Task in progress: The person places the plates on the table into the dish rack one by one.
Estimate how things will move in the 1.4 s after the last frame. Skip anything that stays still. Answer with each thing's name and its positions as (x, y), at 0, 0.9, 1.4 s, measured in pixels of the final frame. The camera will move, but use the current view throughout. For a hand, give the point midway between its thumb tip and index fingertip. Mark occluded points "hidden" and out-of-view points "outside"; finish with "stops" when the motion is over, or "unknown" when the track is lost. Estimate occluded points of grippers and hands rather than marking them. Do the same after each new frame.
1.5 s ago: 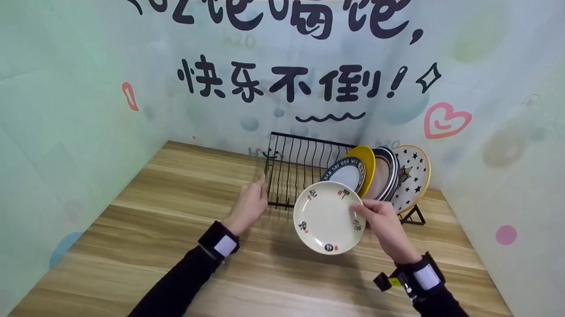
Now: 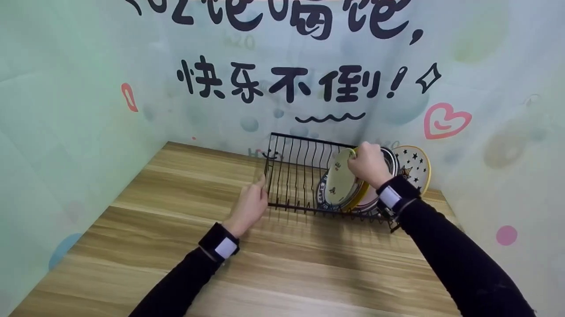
cream plate with small floral prints: (342, 178) (333, 184) (330, 186)
right hand: (357, 155) (346, 165) (345, 168)

